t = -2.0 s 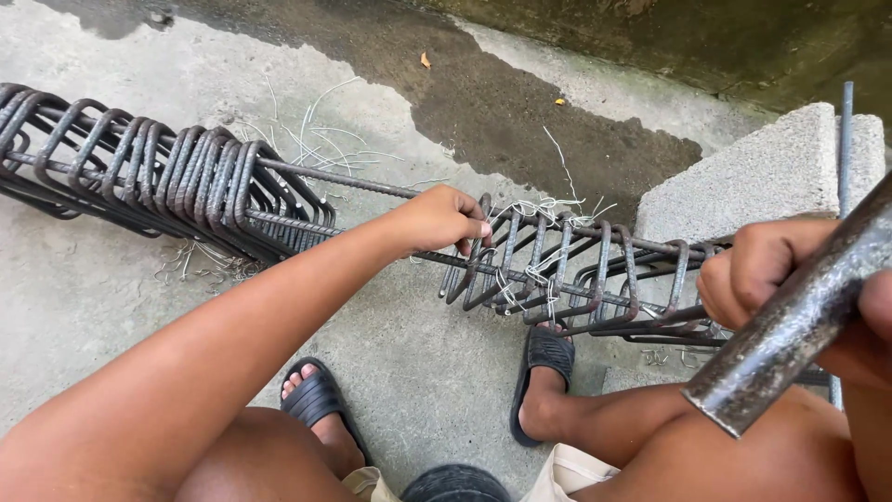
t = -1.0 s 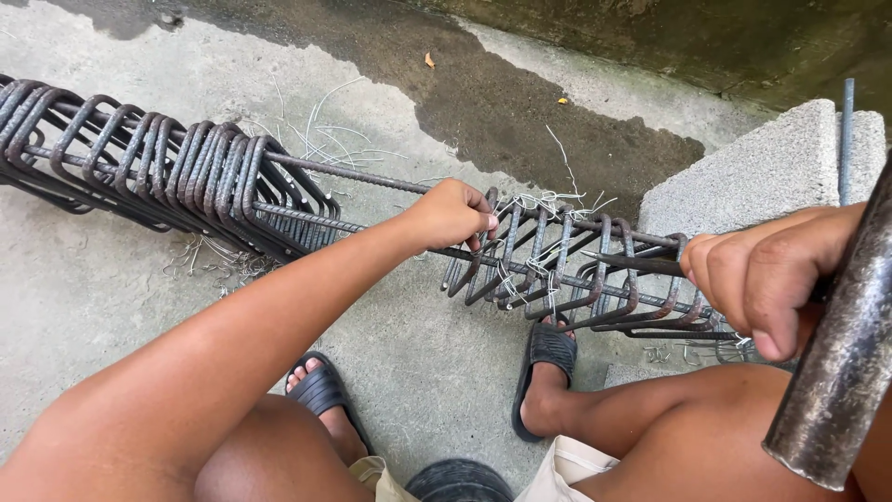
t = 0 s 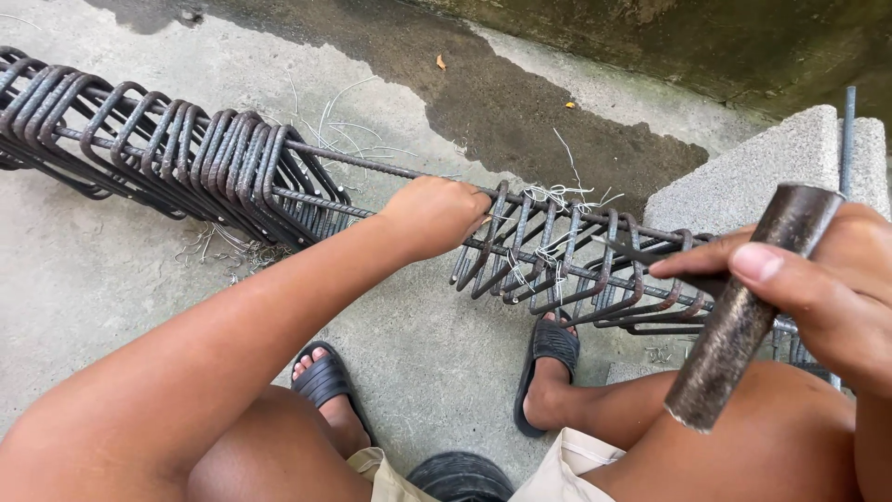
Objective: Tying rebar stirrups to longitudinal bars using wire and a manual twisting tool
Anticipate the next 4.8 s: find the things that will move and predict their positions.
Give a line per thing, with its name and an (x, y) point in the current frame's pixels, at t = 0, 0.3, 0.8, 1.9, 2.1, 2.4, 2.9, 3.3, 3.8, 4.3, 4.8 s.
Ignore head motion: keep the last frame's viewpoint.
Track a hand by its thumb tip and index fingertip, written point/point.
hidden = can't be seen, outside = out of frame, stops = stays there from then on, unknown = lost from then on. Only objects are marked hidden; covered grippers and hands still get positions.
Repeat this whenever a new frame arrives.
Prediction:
T-handled metal wire twisting tool: (746, 300) (741, 277) (745, 264) (623, 405) (592, 406) (564, 393) (532, 395) (543, 393) (533, 391) (533, 389) (569, 362)
thin silver tie wire: (476, 240) (475, 254) hidden (485, 226) (486, 225) (486, 221) (488, 218) (489, 215) (490, 223) stops
left hand: (477, 215)/(460, 216) (477, 228)/(470, 227) (477, 226)/(468, 224) (479, 219)/(474, 224) (477, 220)/(470, 225) (477, 218)/(475, 225) (481, 213)/(476, 221) (477, 213)/(480, 218) (476, 216)/(482, 220) (477, 228)/(480, 232) (491, 227)/(483, 226)
right hand: (758, 262)/(675, 273) (746, 243)/(673, 243) (754, 232)/(676, 236) (622, 478)/(643, 470) (605, 490)/(597, 459) (575, 481)/(553, 445) (536, 479)/(509, 444) (546, 486)/(524, 457) (534, 482)/(512, 455) (534, 474)/(514, 454) (598, 459)/(565, 431)

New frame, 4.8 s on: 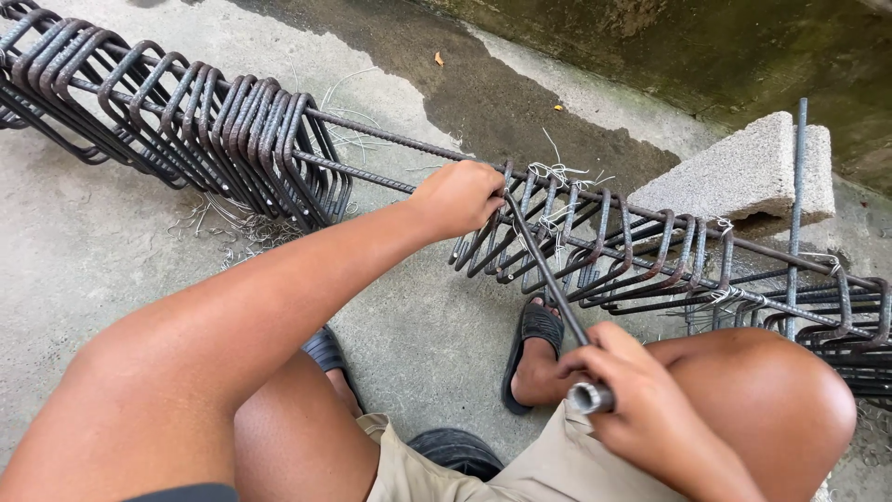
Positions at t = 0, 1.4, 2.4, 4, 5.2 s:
T-handled metal wire twisting tool: (569, 318) (588, 306) (659, 121) (538, 58) (297, 103)
left hand: (496, 201)/(489, 201) (492, 204)/(484, 204) (490, 201)/(483, 204) (479, 207)/(483, 209) (504, 274)/(503, 273)
right hand: (592, 403)/(564, 377) (612, 366)/(591, 309) (685, 133)/(705, 119) outside/(538, 10) (250, 145)/(255, 76)

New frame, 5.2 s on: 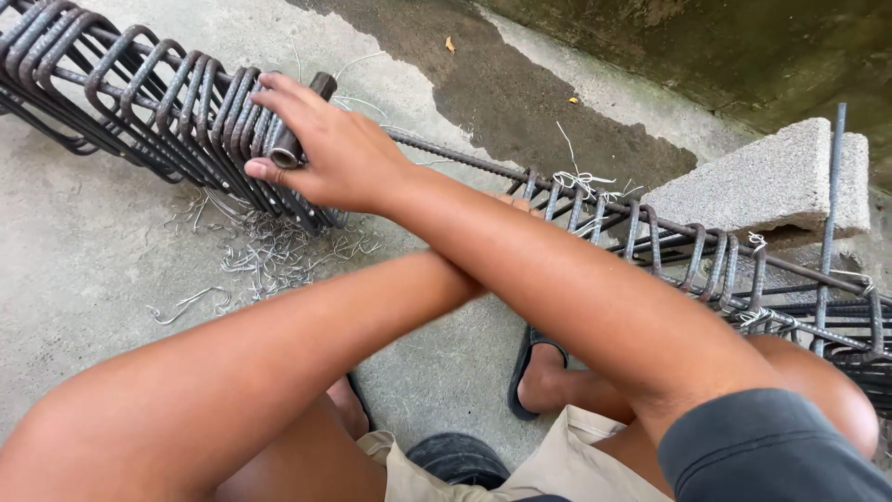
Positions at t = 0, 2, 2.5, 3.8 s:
T-handled metal wire twisting tool: (300, 123) (520, 354) (512, 370) (426, 283)
left hand: (514, 302)/(513, 300) (504, 446)/(503, 442) (460, 205)/(523, 178) (379, 137)/(408, 123)
right hand: (247, 169)/(254, 92) (530, 483)/(504, 464) (533, 499)/(495, 464) (319, 359)/(291, 331)

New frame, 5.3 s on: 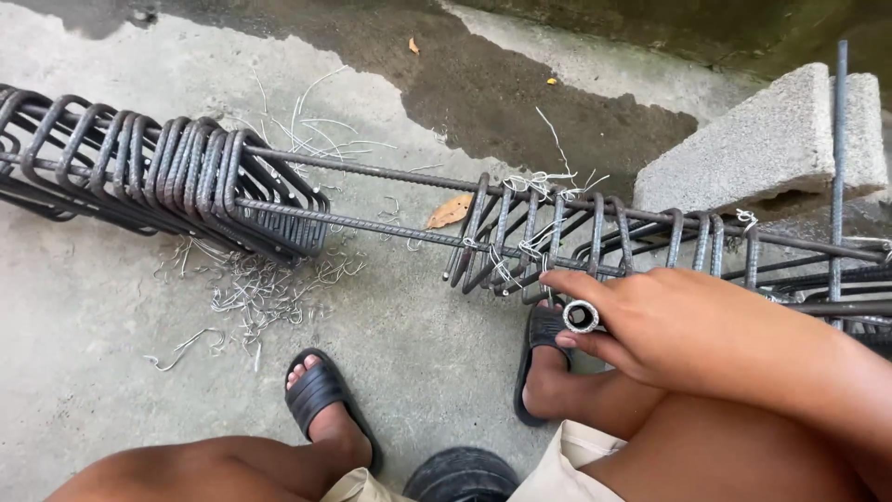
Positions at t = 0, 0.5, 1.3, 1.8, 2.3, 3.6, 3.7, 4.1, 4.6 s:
T-handled metal wire twisting tool: (581, 315) (573, 298) (555, 244) (539, 255) (554, 254) (552, 229) (554, 229) (573, 204) (538, 235)
right hand: (576, 338)/(560, 278) (572, 327)/(567, 280) (549, 265)/(529, 225) (527, 274)/(507, 235) (542, 269)/(521, 222) (538, 247)/(526, 217) (540, 244)/(533, 216) (552, 229)/(547, 199) (522, 248)/(522, 221)

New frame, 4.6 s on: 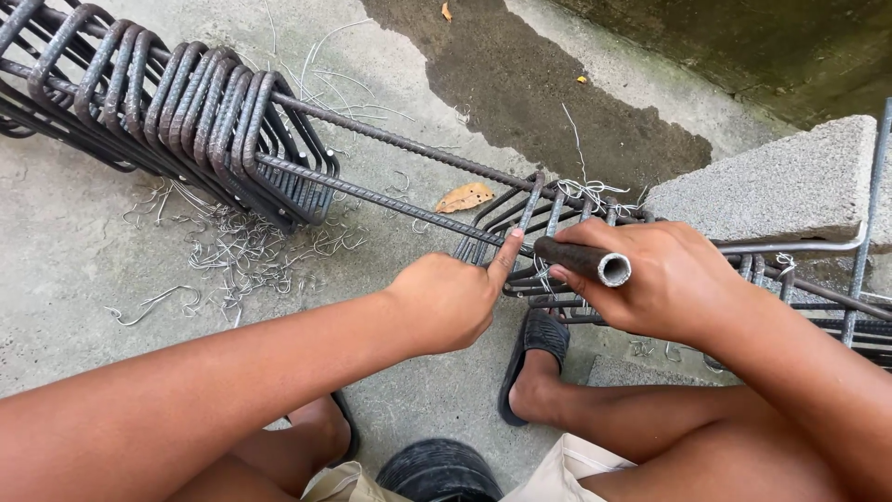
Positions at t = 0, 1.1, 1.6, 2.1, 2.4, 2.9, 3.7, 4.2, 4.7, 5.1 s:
T-handled metal wire twisting tool: (585, 259) (615, 227) (608, 250) (580, 231) (576, 220) (605, 154) (731, 172) (761, 158) outside (859, 313)
left hand: (486, 302)/(505, 228) (495, 274)/(473, 288) (499, 273)/(476, 286) (490, 274)/(469, 282) (490, 275)/(470, 282) (497, 273)/(476, 282) (465, 291)/(443, 287) (332, 282)/(327, 281) (339, 270)/(318, 266) (332, 277)/(315, 274)
right hand: (565, 270)/(570, 241) (581, 248)/(618, 239) (569, 261)/(607, 255) (558, 246)/(594, 243) (560, 228)/(595, 233) (581, 172)/(617, 203) (708, 180)/(648, 187) (797, 150)/(724, 131) (858, 178)/(856, 189) (864, 337)/(841, 282)

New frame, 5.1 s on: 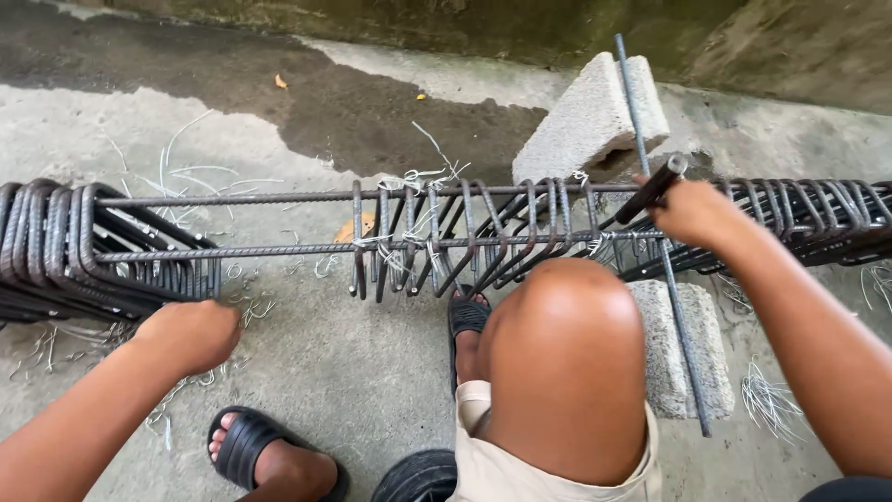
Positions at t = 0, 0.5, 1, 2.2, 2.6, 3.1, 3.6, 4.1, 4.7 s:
T-handled metal wire twisting tool: (652, 191) (643, 201) (615, 206) (650, 186) (758, 115) (595, 9) (466, 99) (520, 69) (468, 214)
thin silver tie wire: hidden hidden hidden hidden (665, 156) (493, 133) (384, 240) (352, 237) (376, 234)
left hand: (230, 332)/(214, 336) (189, 304)/(174, 309) (164, 292)/(150, 298) (115, 284)/(102, 289) (131, 262)/(112, 275) (290, 161)/(326, 164) (341, 185)/(426, 239) (358, 219)/(381, 239) (357, 257)/(350, 237)
right hand: (660, 207)/(634, 174) (621, 232)/(634, 177) (619, 236)/(616, 181) (632, 217)/(636, 214) (711, 156)/(717, 149) (555, 109)/(539, 81) (441, 174)/(420, 173) (477, 126)/(456, 126) (434, 240)/(366, 201)

